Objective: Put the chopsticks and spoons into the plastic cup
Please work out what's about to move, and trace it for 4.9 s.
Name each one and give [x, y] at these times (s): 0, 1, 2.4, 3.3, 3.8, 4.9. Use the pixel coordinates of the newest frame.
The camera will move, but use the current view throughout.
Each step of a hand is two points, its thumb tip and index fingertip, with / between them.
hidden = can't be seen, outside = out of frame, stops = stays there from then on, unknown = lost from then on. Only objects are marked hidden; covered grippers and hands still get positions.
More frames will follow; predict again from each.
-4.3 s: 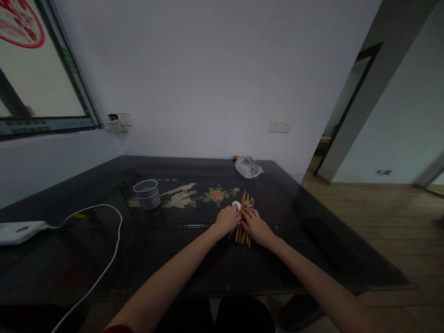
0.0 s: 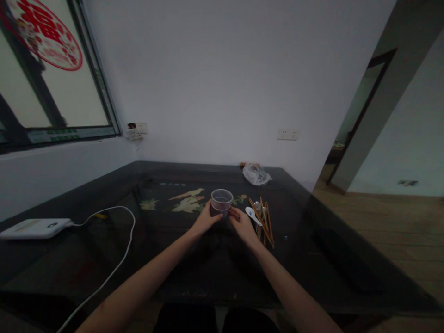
clear plastic cup: [221, 203] [229, 212] stops
right hand: [229, 218]/[225, 207] [254, 206]/[251, 204] [240, 224]/[245, 211] [255, 211]/[254, 211] [245, 216]/[244, 214] [250, 218]/[247, 211]

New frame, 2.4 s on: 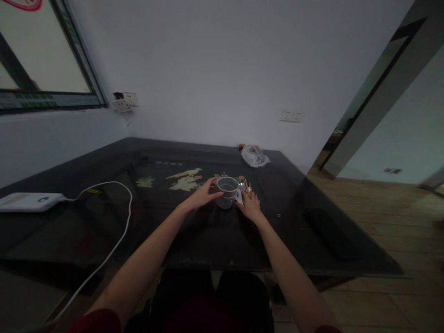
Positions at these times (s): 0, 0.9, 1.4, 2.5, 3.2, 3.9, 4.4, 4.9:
left hand: [223, 194]/[219, 178] [244, 226]/[251, 226] [243, 226]/[250, 219] [243, 229]/[249, 218] [242, 227]/[248, 222] [241, 224]/[248, 220] [240, 220]/[247, 219] [236, 201]/[239, 201]
right hand: [237, 203]/[242, 191] [252, 191]/[251, 191] [243, 196]/[242, 194] [247, 198]/[245, 191] [251, 198]/[251, 194] [248, 188]/[250, 184] [246, 186]/[247, 180] [239, 189]/[239, 180]

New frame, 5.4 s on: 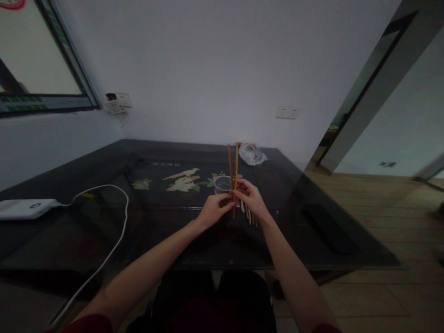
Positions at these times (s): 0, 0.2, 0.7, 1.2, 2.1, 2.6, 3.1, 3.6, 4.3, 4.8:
pair of wooden chopsticks: [234, 180] [234, 181] [236, 183] [238, 185] [236, 188] [237, 186] [239, 188] [250, 151] [226, 170] [224, 170]
left hand: [236, 204]/[237, 201] [236, 204]/[236, 203] [235, 205]/[235, 205] [233, 207]/[232, 206] [224, 191]/[225, 185] [229, 203]/[220, 182] unknown
right hand: [233, 192]/[232, 183] [233, 193]/[233, 185] [233, 191]/[234, 189] [232, 191]/[230, 190] [233, 190]/[232, 190] [234, 190]/[233, 189] [237, 187]/[237, 185] [247, 153]/[246, 152] [220, 173]/[224, 175] [221, 173]/[225, 176]

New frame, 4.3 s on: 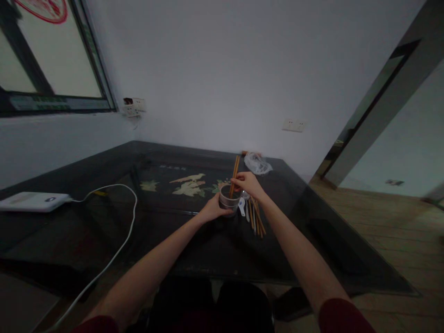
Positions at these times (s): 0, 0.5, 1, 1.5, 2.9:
left hand: [233, 212]/[227, 192] [232, 212]/[227, 192] [232, 212]/[227, 193] [232, 212]/[228, 193] [218, 185]/[217, 174]
right hand: [229, 181]/[232, 183] [230, 180]/[232, 184] [229, 179]/[232, 184] [240, 180]/[238, 180] [264, 199]/[261, 202]

